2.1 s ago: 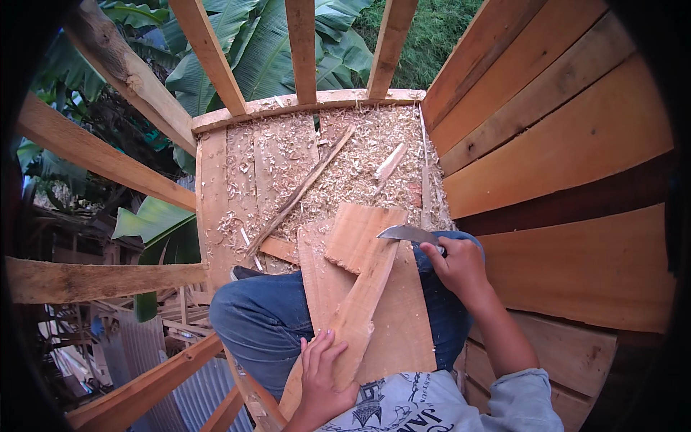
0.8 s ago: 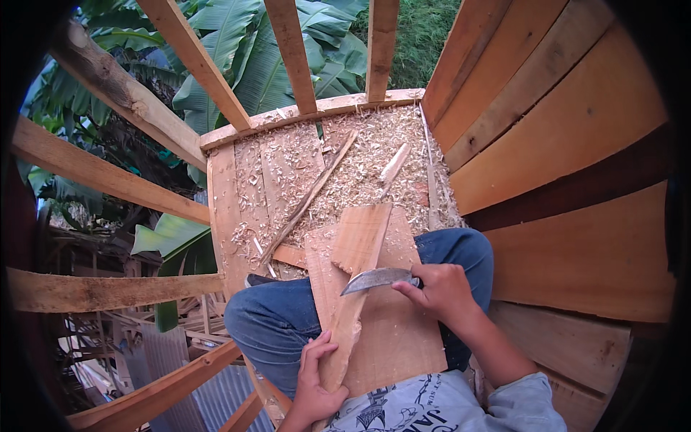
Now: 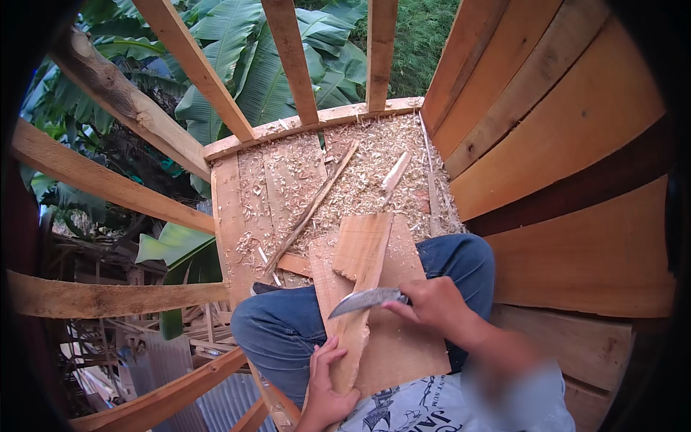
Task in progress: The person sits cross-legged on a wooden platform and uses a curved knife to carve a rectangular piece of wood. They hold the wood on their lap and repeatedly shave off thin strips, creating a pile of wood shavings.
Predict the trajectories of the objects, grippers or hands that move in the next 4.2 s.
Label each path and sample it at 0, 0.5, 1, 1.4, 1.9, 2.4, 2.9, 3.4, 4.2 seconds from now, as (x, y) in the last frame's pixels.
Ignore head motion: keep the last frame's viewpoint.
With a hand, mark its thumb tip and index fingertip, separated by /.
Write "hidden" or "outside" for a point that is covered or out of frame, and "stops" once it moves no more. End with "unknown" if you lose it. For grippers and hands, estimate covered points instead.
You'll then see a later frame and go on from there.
curved knife: (380, 296) (397, 261) (439, 193) (410, 261) (422, 251) (399, 279) (414, 233) (438, 200) (427, 212)
long notched wooden piece: (352, 316) (357, 317) (357, 318) (362, 320) (362, 322) (365, 321) (365, 320) (362, 323) (306, 330)
left hand: (352, 388)/(343, 353) (355, 388)/(345, 353) (356, 389)/(346, 355) (360, 386)/(350, 355) (361, 387)/(350, 354) (366, 387)/(353, 354) (364, 386)/(353, 354) (363, 388)/(351, 356) (312, 375)/(299, 338)
right hand: (390, 296)/(412, 289) (405, 266)/(424, 269) (436, 217)/(445, 235) (421, 267)/(441, 274) (419, 267)/(444, 273) (405, 283)/(431, 284) (413, 252)/(430, 254) (440, 218)/(451, 241) (432, 231)/(437, 255)

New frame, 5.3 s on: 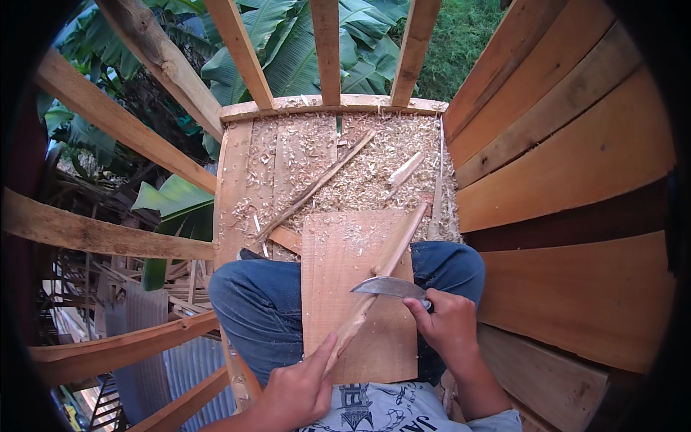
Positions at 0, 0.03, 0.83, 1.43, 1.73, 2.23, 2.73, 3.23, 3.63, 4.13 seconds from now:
curved knife: (402, 288) (402, 287) (461, 257) (409, 308) (412, 310) (444, 289) (434, 278) (439, 300) (382, 316) (259, 427)
long notched wooden piece: (357, 316) (358, 315) (371, 321) (374, 323) (374, 323) (374, 322) (376, 319) (372, 328) (350, 307) (340, 284)
left hand: (328, 380)/(332, 334) (329, 379)/(333, 333) (338, 381)/(345, 341) (341, 382)/(352, 343) (344, 384)/(353, 341) (343, 385)/(351, 341) (347, 382)/(355, 336) (355, 380)/(357, 328) (355, 339)/(349, 293) (357, 297)/(356, 265)
right hand: (402, 302)/(428, 309) (404, 300)/(430, 308) (457, 275)/(473, 293) (412, 319)/(442, 323) (415, 321)/(434, 330) (442, 304)/(458, 317) (436, 283)/(459, 293) (433, 313)/(438, 321) (359, 334)/(369, 334) outside/(247, 399)

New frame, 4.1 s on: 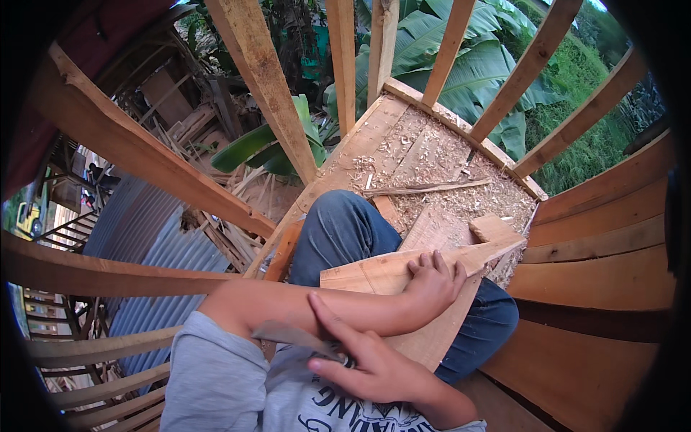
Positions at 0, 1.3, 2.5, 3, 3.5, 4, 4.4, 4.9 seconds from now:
curved knife: (306, 340) (513, 297) (469, 315) (478, 312) (470, 307) (495, 295) (458, 304) (493, 285)
long notched wooden piece: (432, 267) (448, 304) (454, 306) (452, 303) (450, 300) stops
left hand: (437, 285)/(453, 260) (401, 343)/(428, 313) (406, 346)/(433, 315) unknown
right hand: (315, 362)/(312, 307) (507, 308)/(504, 330) (469, 323)/(475, 342) (476, 319)/(483, 341) (464, 312)/(477, 330) (490, 301)/(492, 322) (457, 311)/(467, 329) (488, 292)/(486, 316)

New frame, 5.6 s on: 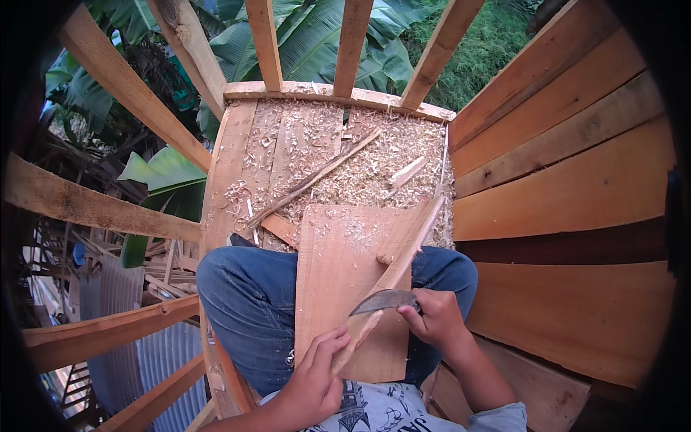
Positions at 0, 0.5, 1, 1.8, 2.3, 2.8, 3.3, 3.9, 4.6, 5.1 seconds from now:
curved knife: (393, 299) (437, 237) (396, 286) (405, 263) (462, 230) (467, 229) (447, 275) (436, 277) (427, 301) (414, 288)
long notched wooden piece: (368, 313) (370, 311) (368, 308) (367, 300) (374, 310) (379, 313) (350, 301) (328, 187) (332, 204) (343, 286)
left hand: (339, 374)/(349, 336) (341, 375)/(351, 337) (337, 371)/(347, 334) (327, 369)/(347, 329) (327, 378)/(351, 338) (328, 379)/(354, 340) (318, 352)/(342, 307) (369, 200)/(374, 177) (342, 238)/(359, 201) (312, 361)/(332, 317)
right hand: (397, 301)/(419, 300) (436, 251)/(443, 265) (403, 289)/(413, 293) (405, 273)/(419, 279) (457, 243)/(451, 270) (464, 244)/(461, 270) (424, 265)/(437, 288) (402, 283)/(406, 305) (397, 321)/(383, 349) (413, 298)/(409, 305)

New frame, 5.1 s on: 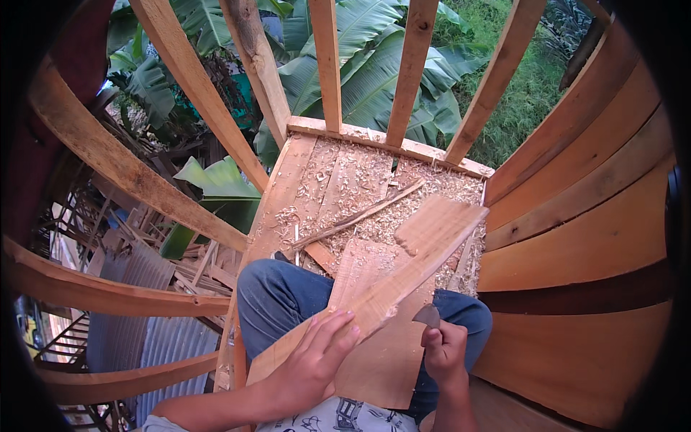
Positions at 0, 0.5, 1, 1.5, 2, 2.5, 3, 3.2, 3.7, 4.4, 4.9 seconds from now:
curved knife: (431, 321) (390, 337) (468, 287) (393, 330) (387, 331) (391, 326) (422, 293) (383, 325) (398, 310) (390, 313) (418, 282)
long notched wooden piece: (370, 307) (361, 324) (357, 330) (356, 326) stops
left hand: (328, 368)/(356, 329) (328, 386)/(346, 357) (325, 387)/(343, 358) (326, 385)/(342, 355) stops
right hand: (428, 328)/(424, 337) (389, 348)/(404, 359) (462, 299)/(470, 319) (392, 335)/(424, 344) (384, 338)/(415, 347) (391, 330)/(416, 342) (419, 302)/(441, 322) (392, 327)/(414, 336) (391, 320)/(419, 327) (391, 321)/(414, 328) (408, 300)/(429, 309)

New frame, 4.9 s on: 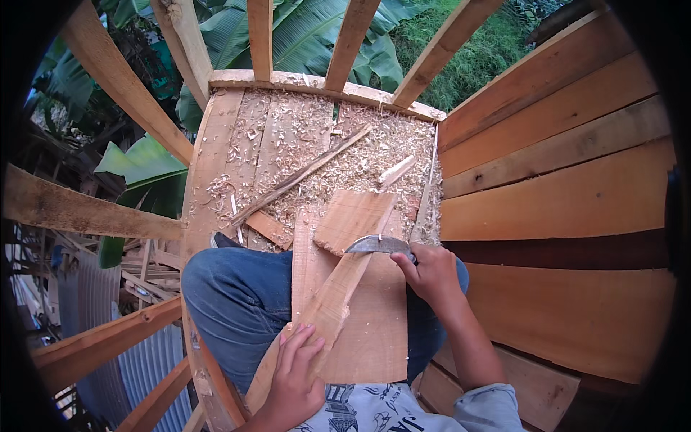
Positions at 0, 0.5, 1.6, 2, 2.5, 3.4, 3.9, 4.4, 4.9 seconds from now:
curved knife: (388, 245) (398, 230) (352, 282) (411, 198) (365, 273) (353, 287) (394, 234) (437, 203) (356, 286)
right hand: (381, 268)/(403, 273) (395, 249)/(406, 262) (360, 289)/(382, 289) (408, 221)/(417, 241) (379, 268)/(398, 278) (364, 289)/(388, 291) (393, 245)/(410, 258) (434, 224)/(435, 249) (368, 296)/(388, 298)

